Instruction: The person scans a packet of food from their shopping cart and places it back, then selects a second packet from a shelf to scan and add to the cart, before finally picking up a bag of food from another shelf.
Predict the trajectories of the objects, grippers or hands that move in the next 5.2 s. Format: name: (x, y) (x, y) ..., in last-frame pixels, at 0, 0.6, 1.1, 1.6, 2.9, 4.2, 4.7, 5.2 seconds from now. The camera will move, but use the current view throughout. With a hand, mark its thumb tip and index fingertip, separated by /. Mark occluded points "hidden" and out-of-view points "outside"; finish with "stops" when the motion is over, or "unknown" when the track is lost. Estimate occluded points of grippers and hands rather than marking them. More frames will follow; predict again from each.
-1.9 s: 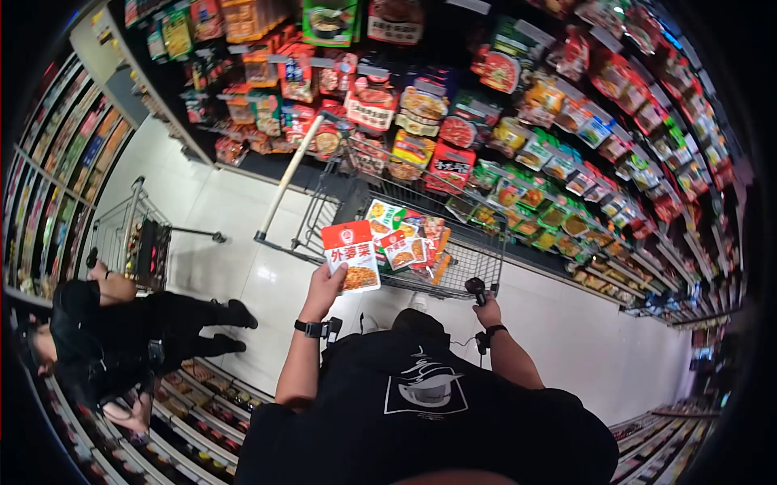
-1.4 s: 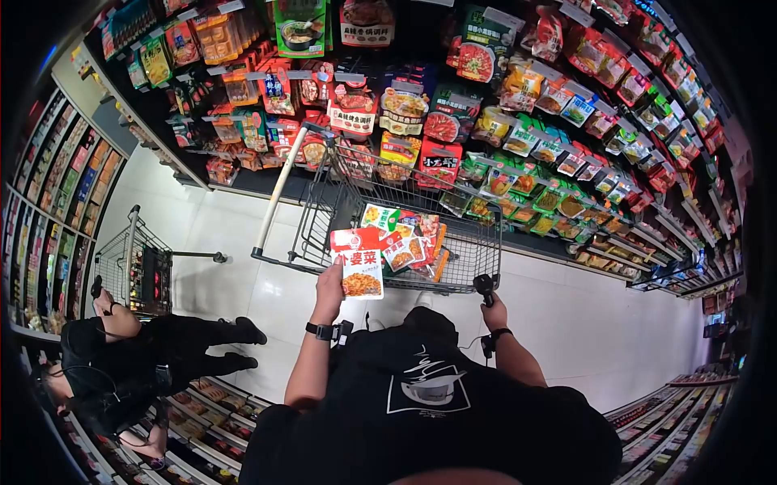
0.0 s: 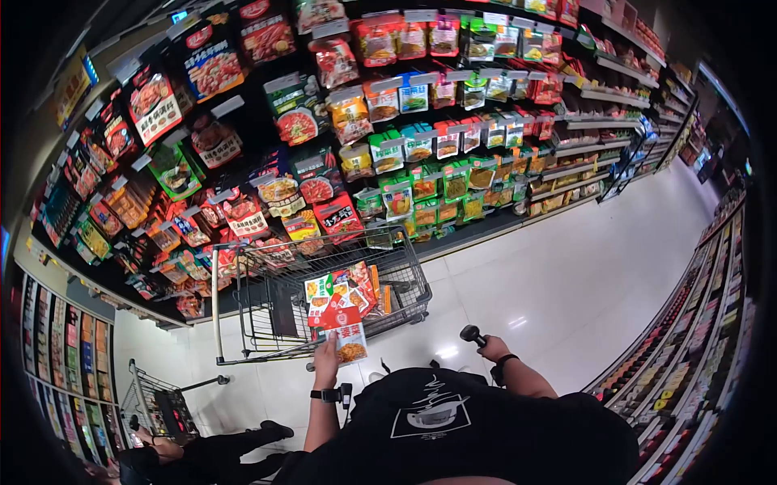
red and white pickled vegetable packet: (346, 335) (470, 277) (498, 233) (475, 174) (454, 147) stops
black barcode scanner: (472, 336) (547, 376) (547, 377) hidden (576, 214) (564, 215) stops
left hand: (332, 335)/(342, 341) (458, 278)/(455, 290) (488, 227)/(490, 237) (465, 171)/(470, 178) (444, 146)/(445, 150) (448, 142)/(453, 145) stops
right hand: (479, 351)/(482, 344) (544, 390)/(547, 389) (542, 388)/(543, 389) (577, 337)/(578, 339) (578, 224)/(579, 223) (569, 224)/(570, 223) stops

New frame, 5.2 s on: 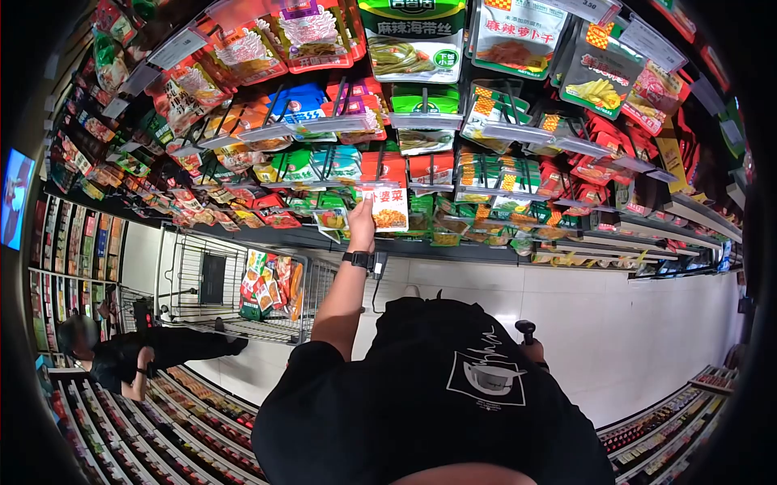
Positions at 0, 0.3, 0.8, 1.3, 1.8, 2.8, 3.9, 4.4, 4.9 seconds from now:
red and white pickled vegetable packet: (386, 205) (388, 205) (387, 183) stops
black barcode scanner: (526, 330) (524, 333) (523, 326) (525, 331) (523, 310) (473, 354) (445, 333) (419, 413) (409, 428)
left hand: (369, 198)/(380, 199) (368, 198)/(380, 199) (370, 188)/(374, 194) (358, 282)/(346, 275) (374, 396)/(364, 391) (301, 374)/(303, 365) (274, 311)/(271, 305) (262, 290)/(266, 292) (265, 291)/(264, 297)
right hand: (519, 346)/(524, 344) (518, 350)/(523, 348) (518, 342)/(523, 340) (522, 348)/(526, 345) (525, 326)/(528, 321) (474, 371)/(480, 367) (440, 351)/(447, 350) (408, 427)/(417, 428) (396, 441)/(406, 442)

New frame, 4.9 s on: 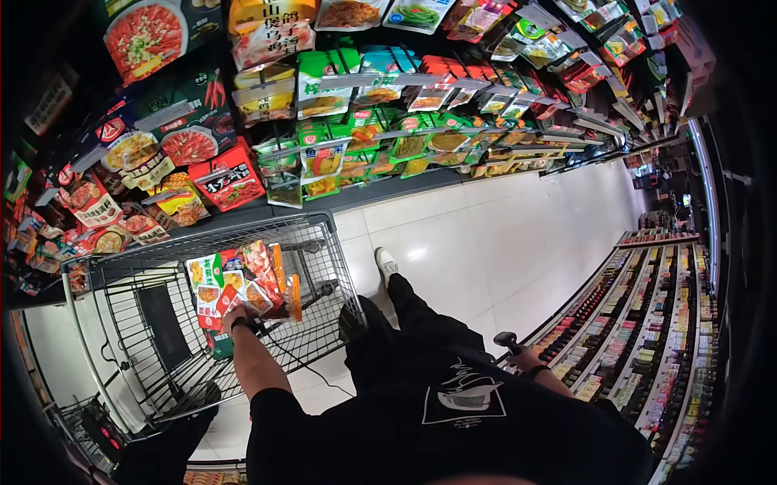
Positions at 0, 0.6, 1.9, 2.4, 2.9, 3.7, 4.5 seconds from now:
red and white pickled vegetable packet: (231, 302) (216, 305) (452, 128) (436, 105) (431, 91) stops
black barcode scanner: (507, 342) (512, 315) (520, 265) (528, 229) (515, 192) (506, 195) (490, 240)
left hand: (243, 306)/(243, 316) (213, 307)/(209, 304) (464, 110)/(456, 108) (440, 95)/(435, 92) (441, 93)/(427, 96) (457, 331)/(446, 334) (434, 395)/(422, 393)
right hand: (508, 360)/(513, 356) (512, 336)/(516, 332) (520, 281)/(521, 278) (530, 243)/(531, 242) (519, 206)/(521, 205) (517, 206)/(514, 202) (504, 249)/(501, 243)

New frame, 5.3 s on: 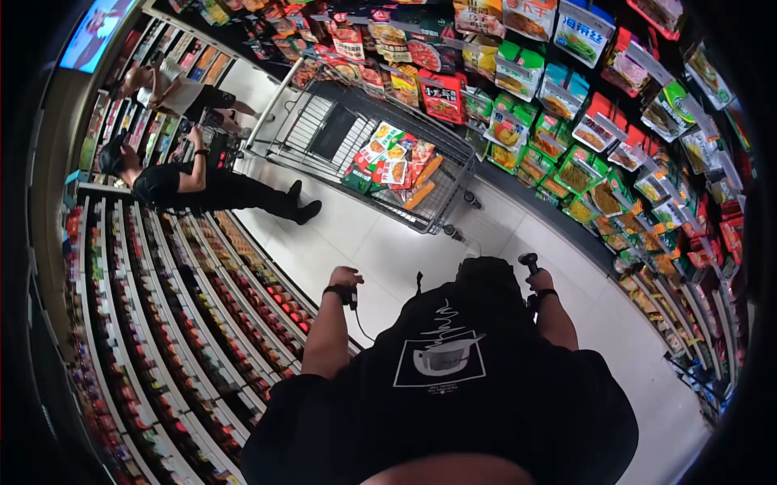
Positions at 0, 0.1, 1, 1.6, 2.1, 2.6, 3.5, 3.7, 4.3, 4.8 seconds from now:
red and white pickled vegetable packet: (396, 172) (396, 172) (396, 172) (398, 170) (387, 131) (402, 147) (586, 221) (594, 219) (602, 186) (626, 167)
black barcode scanner: (529, 262) (524, 263) (470, 348) (455, 347) (442, 347) (471, 337) (580, 346) (610, 319) (651, 267) (665, 255)
left hand: (361, 275)/(356, 269) (354, 234)/(353, 235) (394, 181)/(386, 174) (394, 176)/(390, 179) (383, 134)/(385, 133) (398, 143)/(395, 145) (608, 232)/(611, 243) (619, 234)/(616, 242) (612, 171)/(610, 171) (628, 158)/(629, 153)
right hand: (528, 281)/(532, 278) (524, 280)/(528, 278) (454, 359)/(460, 361) (411, 376)/(414, 383) (423, 353)/(429, 356) (453, 342)/(465, 344) (566, 356)/(567, 353) (597, 338)/(598, 330) (642, 279)/(642, 283) (659, 264)/(658, 268)

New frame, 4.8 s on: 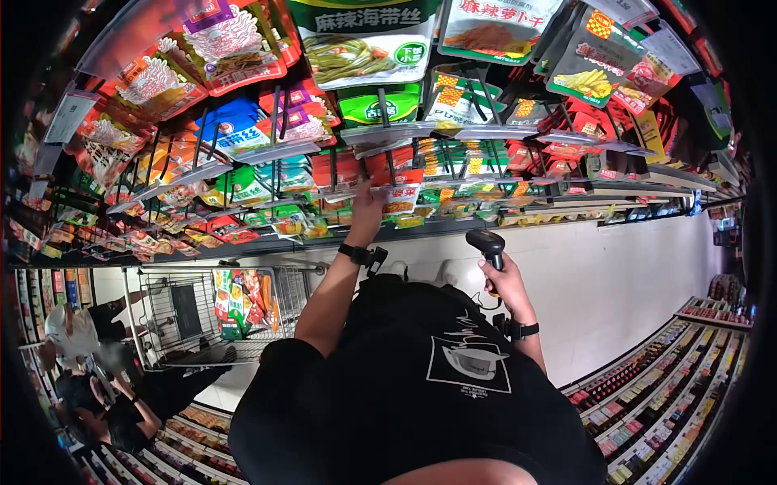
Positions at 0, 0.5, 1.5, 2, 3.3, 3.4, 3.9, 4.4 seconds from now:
red and white pickled vegetable packet: (396, 189) (399, 196) (399, 198) (388, 176) stops
black barcode scanner: (487, 246) (510, 239) (507, 230) (506, 229) (522, 283) (521, 282) (494, 274) (484, 295)
left hand: (383, 192)/(383, 183) (383, 191)/(383, 189) (384, 192)/(385, 193) (379, 182)/(370, 184) (408, 350)/(405, 350) (408, 359)/(406, 359) (386, 362)/(383, 353) (415, 425)/(411, 423)
right hand: (483, 263)/(487, 264) (510, 256)/(512, 255) (507, 247)/(509, 244) (507, 246)/(508, 245) (525, 293)/(530, 288) (526, 292)/(531, 289) (500, 286)/(501, 279) (495, 306)/(493, 298)

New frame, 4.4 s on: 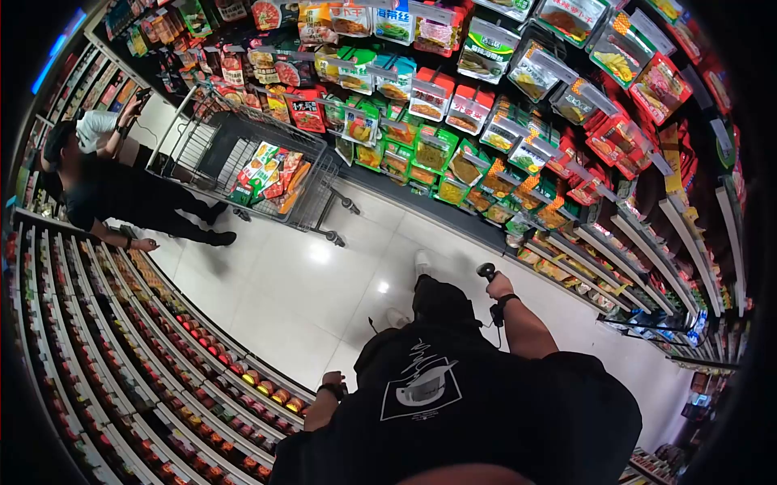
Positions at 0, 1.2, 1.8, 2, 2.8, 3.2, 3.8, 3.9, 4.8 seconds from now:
black barcode scanner: (487, 272) (465, 262) (438, 318) (443, 317) (457, 366) (474, 382) (487, 338) (487, 327) (500, 336)
metal shopping cart: (249, 164) (246, 163) (245, 159) (243, 162) (250, 171) (260, 180) (273, 197) (277, 199) (281, 205)
left hand: (344, 381)/(342, 378) (290, 223)/(285, 208) (292, 218)/(290, 213) (289, 222)/(287, 215) (296, 241)/(291, 233) (314, 252)/(306, 246) (336, 272)/(337, 267) (340, 282)/(339, 273) (331, 237)/(330, 239)
right hand: (492, 287)/(493, 280) (459, 276)/(461, 279) (428, 332)/(433, 335) (430, 331)/(438, 332) (442, 371)/(444, 373) (460, 388)/(462, 390) (478, 348)/(480, 350) (477, 339)/(480, 340) (493, 364)/(498, 366)

